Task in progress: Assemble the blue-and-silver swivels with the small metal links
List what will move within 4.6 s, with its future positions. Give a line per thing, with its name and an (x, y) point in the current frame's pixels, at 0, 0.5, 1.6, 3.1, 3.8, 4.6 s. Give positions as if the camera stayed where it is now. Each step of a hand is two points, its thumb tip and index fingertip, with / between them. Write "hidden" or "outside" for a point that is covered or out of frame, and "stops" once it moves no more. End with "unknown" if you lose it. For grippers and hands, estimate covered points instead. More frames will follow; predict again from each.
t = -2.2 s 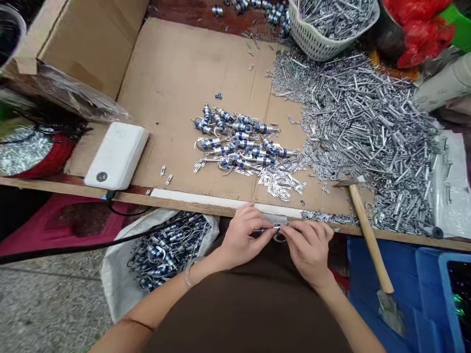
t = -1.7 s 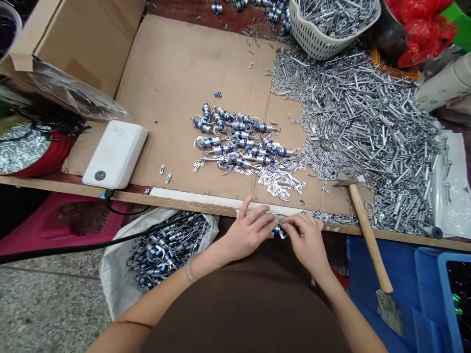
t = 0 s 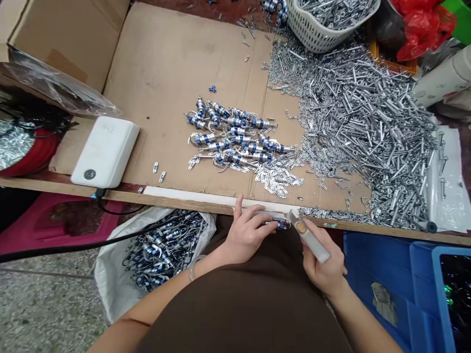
wooden-handled hammer: (313, 245) (336, 218) (360, 215) (360, 215) (360, 216) (331, 271)
right hand: (303, 241)/(296, 218) (325, 211)/(323, 197) (287, 226)/(285, 222) (281, 206)/(280, 208) (325, 194)/(341, 182) (297, 241)/(290, 222)

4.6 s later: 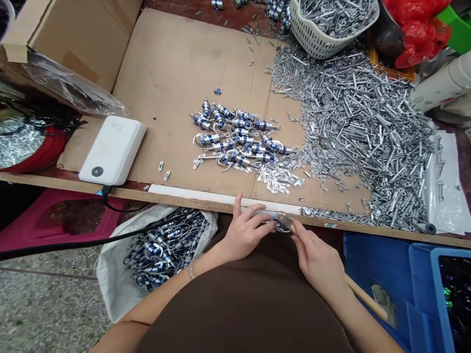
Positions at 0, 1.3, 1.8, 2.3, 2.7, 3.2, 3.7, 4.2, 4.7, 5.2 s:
wooden-handled hammer: (331, 269) (361, 208) stops
blue-and-silver swivel: (277, 147) (277, 147) (277, 147) (275, 146) (274, 194) (273, 208) (275, 214) (277, 219) (275, 233) (276, 224)

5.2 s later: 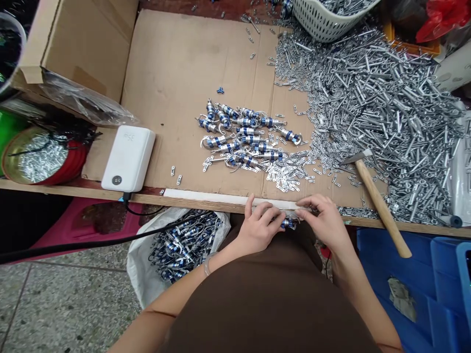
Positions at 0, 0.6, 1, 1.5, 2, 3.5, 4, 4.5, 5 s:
wooden-handled hammer: (378, 201) (378, 201) (378, 201) (378, 201) (345, 252) (373, 215) stops
right hand: (296, 207)/(296, 205) (293, 219)/(288, 219) (290, 217)/(290, 217) (326, 194)/(337, 188) (319, 233)/(312, 216) (293, 227)/(293, 230) (298, 224)/(294, 221) (291, 217)/(291, 220) (288, 188)/(289, 191)

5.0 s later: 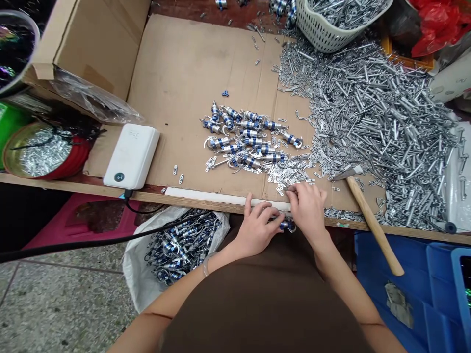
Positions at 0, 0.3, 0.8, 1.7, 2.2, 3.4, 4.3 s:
wooden-handled hammer: (371, 219) (371, 219) (371, 219) (346, 261) (369, 220) stops
right hand: (289, 190)/(289, 193) (296, 216)/(290, 217) (338, 186)/(349, 180) (299, 235)/(291, 220) (334, 186)/(336, 175) (294, 223)/(293, 223) (299, 195)/(299, 193)

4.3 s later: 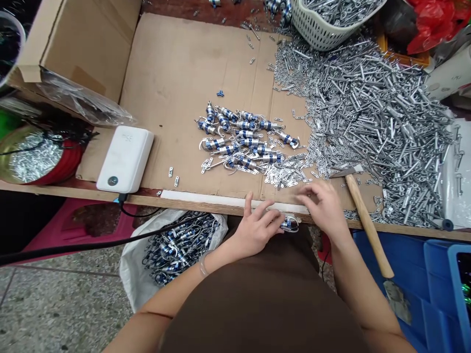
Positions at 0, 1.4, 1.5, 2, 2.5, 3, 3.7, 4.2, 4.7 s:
wooden-handled hammer: (365, 219) (366, 218) (365, 215) (325, 251) (345, 227) (373, 216) stops
blue-and-silver swivel: (287, 225) (285, 224) (287, 225) (286, 225) (287, 226) (264, 229) hidden hidden hidden
blue-and-silver swivel: (271, 158) (271, 158) (271, 158) (271, 158) (271, 158) (271, 158) (273, 175) (284, 212) (289, 216)
left hand: (283, 226)/(284, 219) (283, 227)/(279, 225) (283, 227)/(279, 224) (283, 228)/(279, 225) (283, 228)/(282, 224) (257, 232)/(257, 232) (250, 225)/(254, 218) (278, 215)/(283, 213) (282, 222)/(290, 214)
right hand: (296, 196)/(296, 194) (350, 183)/(356, 186) (350, 189)/(351, 189) (309, 237)/(299, 223) (335, 216)/(326, 207) (351, 181)/(359, 177) (281, 179)/(277, 175) (304, 180)/(302, 179) (294, 223)/(296, 221)

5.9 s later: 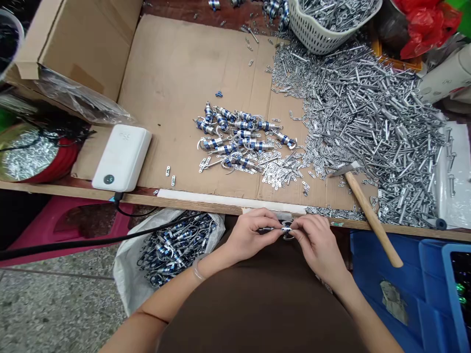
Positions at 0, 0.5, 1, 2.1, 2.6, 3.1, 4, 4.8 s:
wooden-handled hammer: (369, 214) (369, 214) (369, 214) (369, 214) (369, 214) (360, 208) (379, 224) (371, 219)
blue-and-silver swivel: (286, 229) (282, 224) (284, 225) (284, 224) (281, 223) (286, 224) (286, 224) (285, 219)
left hand: (281, 230)/(284, 230) (278, 225)/(280, 218) (280, 225)/(280, 223) (281, 226)/(280, 224) (280, 225)/(281, 221) (281, 226)/(280, 223) (281, 226)/(283, 225) (281, 222)/(283, 219)
right hand: (294, 229)/(293, 232) (286, 217)/(291, 216) (310, 182)/(310, 182) (330, 198)/(320, 183) (297, 232)/(279, 220) (350, 194)/(346, 188) (359, 195)/(363, 182) (292, 224)/(288, 222)

